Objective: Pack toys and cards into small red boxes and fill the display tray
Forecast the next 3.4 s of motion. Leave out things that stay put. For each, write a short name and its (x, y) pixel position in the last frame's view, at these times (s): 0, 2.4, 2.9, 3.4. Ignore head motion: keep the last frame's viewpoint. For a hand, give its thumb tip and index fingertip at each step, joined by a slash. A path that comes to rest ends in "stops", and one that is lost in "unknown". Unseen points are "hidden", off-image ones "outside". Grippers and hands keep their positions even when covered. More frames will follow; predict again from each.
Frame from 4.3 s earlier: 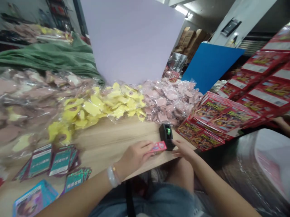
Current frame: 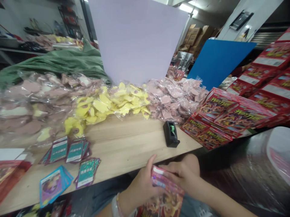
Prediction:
small red printed box: (163, 196) (137, 146) (137, 146) hidden
bunch of trading cards: hidden (73, 149) (119, 147) hidden
right hand: (163, 173)/(159, 180) (72, 161)/(68, 159) (126, 141)/(125, 141) (118, 117)/(119, 117)

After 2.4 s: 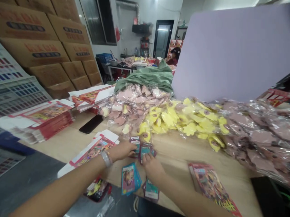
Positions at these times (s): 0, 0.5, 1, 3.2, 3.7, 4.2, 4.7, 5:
small red printed box: (211, 188) (211, 188) hidden outside outside outside outside outside
bunch of trading cards: (145, 152) (207, 187) hidden hidden hidden hidden hidden hidden
right hand: (145, 165)/(140, 160) (214, 182)/(206, 178) (188, 137)/(188, 138) unknown

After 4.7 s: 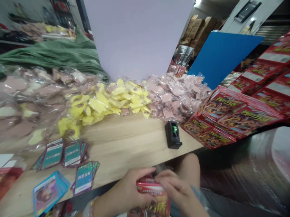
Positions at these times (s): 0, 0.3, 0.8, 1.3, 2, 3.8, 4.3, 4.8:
small red printed box: (151, 199) (149, 203) (150, 208) (157, 143) (161, 138) hidden (140, 134) (267, 110)
left hand: (154, 205)/(155, 169) (154, 196)/(149, 165) (157, 201)/(156, 177) (156, 147)/(158, 139) (160, 144)/(158, 136) (66, 153)/(55, 137) unknown
right hand: (161, 181)/(154, 184) (158, 183)/(151, 185) (168, 195)/(162, 196) (180, 136)/(179, 136) (176, 137)/(174, 138) unknown

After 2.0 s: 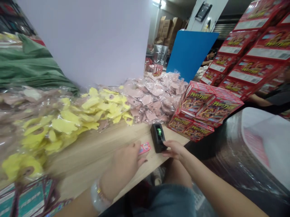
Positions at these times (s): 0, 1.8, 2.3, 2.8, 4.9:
small red printed box: (143, 149) hidden (120, 150) (232, 101) hidden
small red printed box: outside outside outside hidden (145, 194)
left hand: (143, 157)/(140, 148) outside unknown

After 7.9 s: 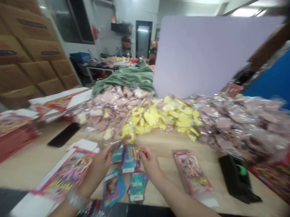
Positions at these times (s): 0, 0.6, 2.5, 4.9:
small red printed box: (193, 175) (194, 173) outside (227, 182)
left hand: (120, 154)/(123, 148) (194, 186)/(210, 168) unknown
right hand: (139, 154)/(134, 154) (201, 138)/(197, 137) outside (244, 188)/(234, 181)

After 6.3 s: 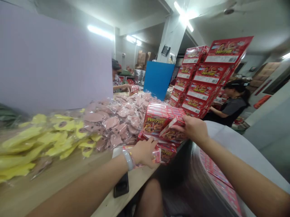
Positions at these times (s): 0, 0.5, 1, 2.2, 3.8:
small red printed box: (147, 154) (118, 193) outside outside outside
left hand: (153, 167)/(158, 143) (130, 177)/(112, 148) outside outside unknown
right hand: (172, 126)/(181, 122) (138, 189)/(149, 153) outside (121, 179)/(123, 179) unknown

